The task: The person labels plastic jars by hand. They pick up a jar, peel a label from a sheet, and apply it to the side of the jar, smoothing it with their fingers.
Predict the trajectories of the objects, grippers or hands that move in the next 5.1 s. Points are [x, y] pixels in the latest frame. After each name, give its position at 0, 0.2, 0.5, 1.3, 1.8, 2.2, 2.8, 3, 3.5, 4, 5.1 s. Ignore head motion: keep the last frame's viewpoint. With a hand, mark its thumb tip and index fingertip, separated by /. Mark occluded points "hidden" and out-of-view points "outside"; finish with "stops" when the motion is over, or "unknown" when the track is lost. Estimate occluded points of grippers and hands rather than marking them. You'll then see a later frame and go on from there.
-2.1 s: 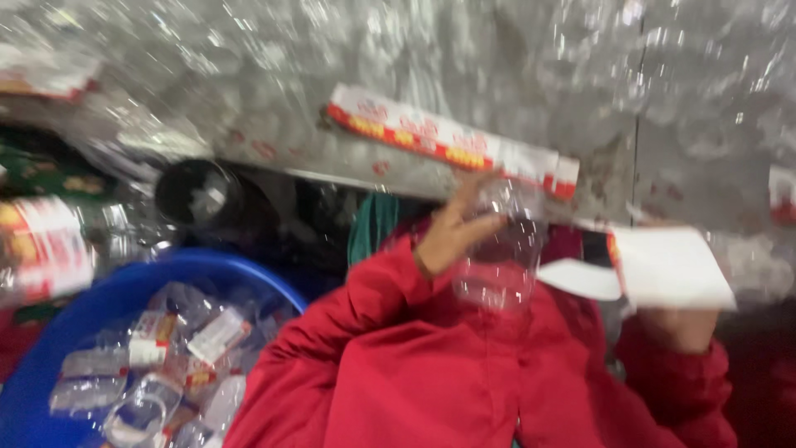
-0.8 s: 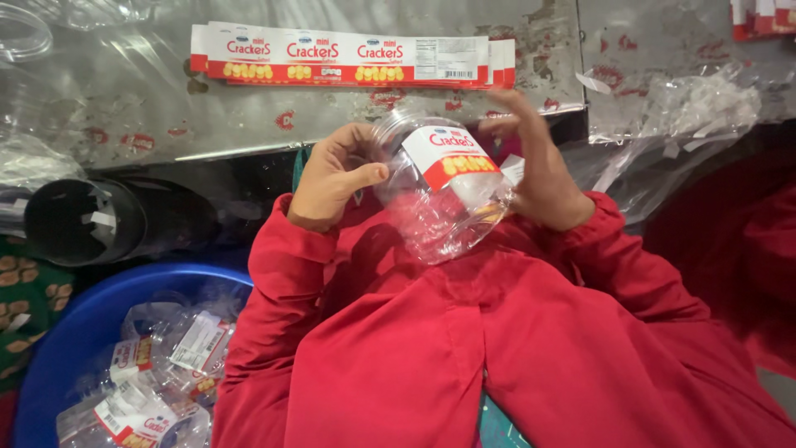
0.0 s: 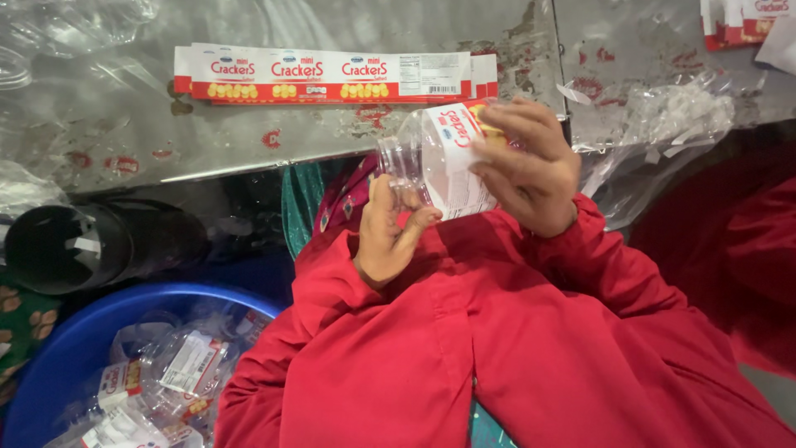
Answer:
clear plastic jar: [448, 159] [439, 159] [385, 169] hidden hidden hidden hidden hidden hidden hidden hidden
red and white crackers label: [463, 156] [460, 153] [410, 169] hidden hidden hidden hidden hidden hidden hidden hidden
red and white crackers label: [330, 76] [330, 76] [330, 76] [330, 76] [352, 84] [344, 87] [396, 133] [392, 146] [393, 163] [476, 169] [418, 201]
left hand: [434, 209]/[412, 198] [435, 210]/[410, 201] [371, 202]/[347, 192] [372, 133]/[357, 85] [404, 101]/[406, 89] [408, 110]/[396, 101] [460, 195]/[452, 144] [450, 195]/[451, 183] [458, 215]/[458, 189] [436, 208]/[433, 203] [450, 219]/[457, 207]
right hand: [471, 172]/[477, 144] [492, 149]/[510, 118] [442, 164]/[456, 96] [464, 107]/[475, 59] [471, 104]/[478, 62] [472, 106]/[472, 68] [524, 142]/[519, 104] [474, 171]/[462, 141] [495, 158]/[476, 161] [561, 125]/[561, 154] [452, 208]/[451, 194]

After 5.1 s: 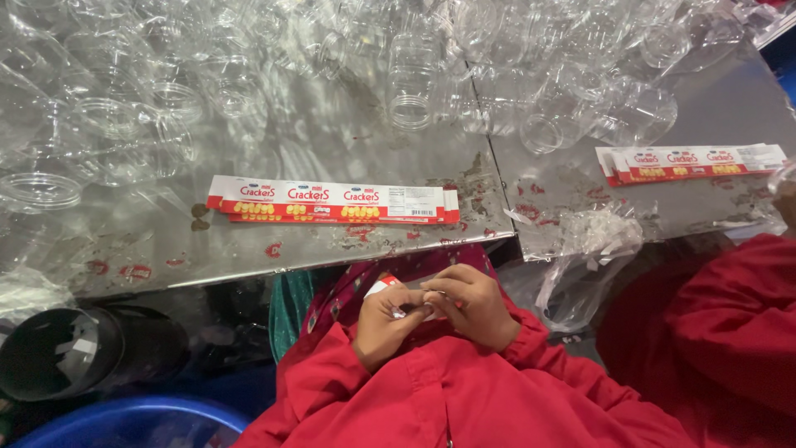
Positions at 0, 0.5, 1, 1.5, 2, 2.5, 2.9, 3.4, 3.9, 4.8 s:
clear plastic jar: [131, 139] [131, 139] [131, 139] [131, 139] [131, 139] [131, 139] [325, 309] [364, 298] [385, 295] [373, 301]
red and white crackers label: [398, 296] [413, 294] [412, 290] [430, 316] [430, 263] [430, 262] [440, 255] [485, 273] [487, 291] [388, 297]
left hand: [426, 310]/[432, 299] [426, 311]/[428, 284] [424, 307]/[428, 293] [448, 309]/[439, 301] [273, 213]/[233, 178] [194, 175]/[88, 139] [287, 262]/[296, 253] [345, 271]/[338, 230] [374, 275]/[361, 231] [326, 275]/[351, 239]
right hand: [428, 296]/[427, 284] [571, 219]/[556, 230] [582, 247]/[583, 244] [495, 273]/[491, 241] [421, 247]/[413, 242] [422, 244]/[413, 238] [433, 235]/[427, 227] [475, 250]/[468, 241] [472, 275]/[465, 254] [425, 276]/[417, 259]

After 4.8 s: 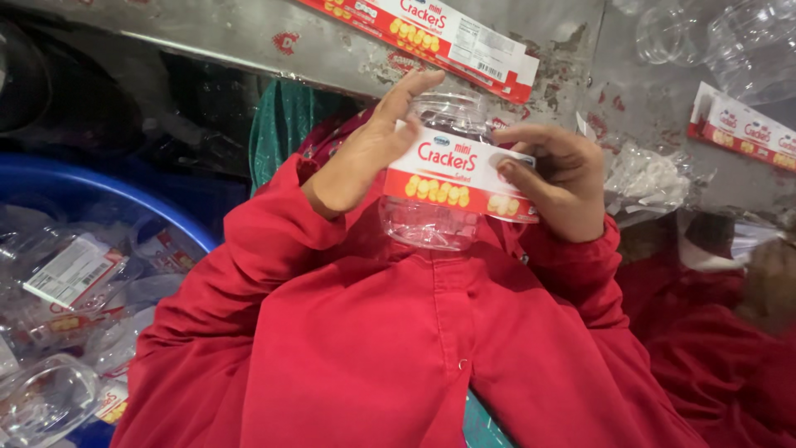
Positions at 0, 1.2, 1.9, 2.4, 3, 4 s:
clear plastic jar: [438, 172] [477, 125] [495, 161] [243, 98] hidden outside
red and white crackers label: [458, 174] [459, 131] [489, 164] [265, 109] hidden outside
red and white crackers label: [417, 25] [417, 25] [417, 25] [417, 25] [417, 25] [398, 8]
left hand: [396, 113]/[433, 74] [434, 142]/[420, 136] [465, 196]/[451, 167] [285, 113]/[244, 107] [406, 71]/[405, 14] [442, 50]/[449, 37]
right hand: [502, 164]/[501, 139] [503, 180]/[499, 174] [568, 156]/[619, 112] [509, 113]/[539, 65] [498, 73]/[531, 23] [500, 80]/[528, 39]

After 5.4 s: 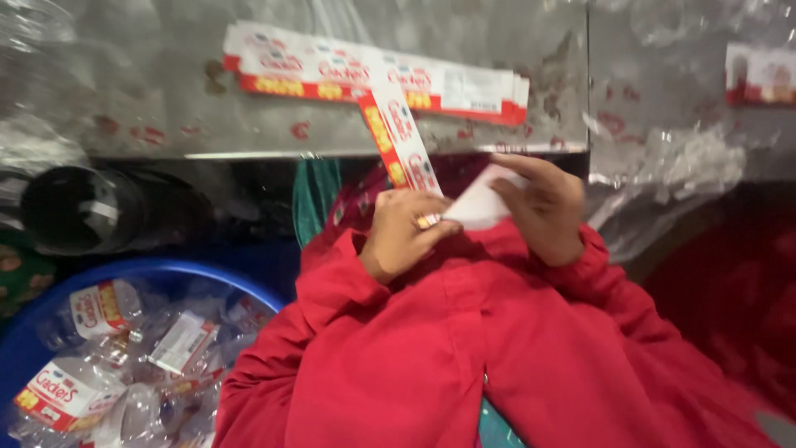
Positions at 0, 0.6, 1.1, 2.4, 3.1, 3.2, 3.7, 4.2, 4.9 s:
clear plastic jar: outside outside outside outside outside outside outside outside [331, 34]
red and white crackers label: [423, 180] [434, 170] [476, 197] [447, 199] [482, 192] [482, 188] [514, 213] [523, 144] [501, 141]
left hand: [458, 225]/[450, 211] [454, 223]/[459, 201] [449, 224]/[451, 213] [462, 237]/[472, 215] [448, 227]/[453, 194] [448, 224]/[452, 193] [502, 237]/[483, 229] [479, 106]/[492, 55] [327, 69]/[302, 47]
right hand: [497, 181]/[503, 154] [492, 169]/[481, 165] [578, 168]/[579, 172] [484, 202]/[481, 202] [659, 207]/[664, 203] [674, 208]/[700, 195] [507, 210]/[500, 165] [493, 127]/[483, 126] [490, 125]/[485, 103]

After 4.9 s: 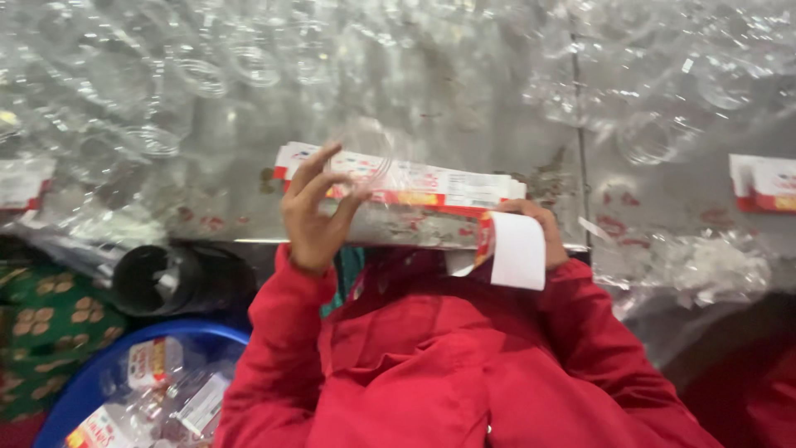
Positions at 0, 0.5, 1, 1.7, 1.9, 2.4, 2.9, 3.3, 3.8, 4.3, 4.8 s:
clear plastic jar: [371, 168] [389, 313] [393, 292] [398, 301] [408, 289] [351, 224] [425, 261] [279, 294] [216, 388] stops
red and white crackers label: [507, 249] [543, 207] [460, 274] [420, 305] [424, 289] [391, 257] [443, 258] [293, 298] [215, 383] stops
red and white crackers label: [404, 182] [404, 182] [404, 182] [404, 182] [404, 182] [404, 182] [404, 182] [404, 182] [404, 182] [392, 183] [371, 174]
left hand: [366, 189]/[349, 174] [403, 311]/[387, 231] [381, 266]/[384, 223] [397, 298]/[387, 236] [379, 290]/[377, 244] [351, 263]/[331, 244] [419, 302]/[399, 292] [301, 309]/[273, 310] [405, 242]/[400, 218] [440, 215]/[444, 208] [406, 198]/[396, 197]
right hand: [503, 232]/[500, 214] [532, 217]/[529, 209] [497, 259]/[495, 251] [466, 294]/[460, 284] [464, 303]/[445, 283] [452, 320]/[460, 266] [480, 287]/[465, 263] [519, 234]/[519, 227] [476, 220]/[489, 177] [479, 225]/[485, 194] [494, 215]/[499, 193]

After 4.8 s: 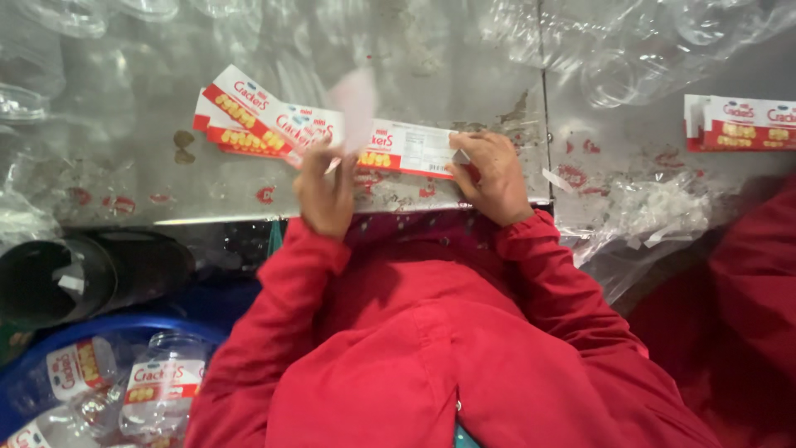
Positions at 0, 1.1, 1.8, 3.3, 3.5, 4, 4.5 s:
red and white crackers label: [305, 124] [375, 259] [362, 260] [392, 190] [359, 248] [400, 247] [405, 234]
left hand: [350, 154]/[339, 152] [423, 259]/[421, 257] [433, 265]/[430, 255] [253, 224]/[260, 215] [312, 232]/[321, 228] [427, 268]/[433, 255] [437, 268]/[440, 252]
right hand: [450, 165]/[455, 140] [429, 255]/[425, 233] [429, 247]/[422, 239] [569, 182]/[554, 194] [516, 206]/[504, 199] [444, 247]/[447, 234] [437, 251]/[440, 242]

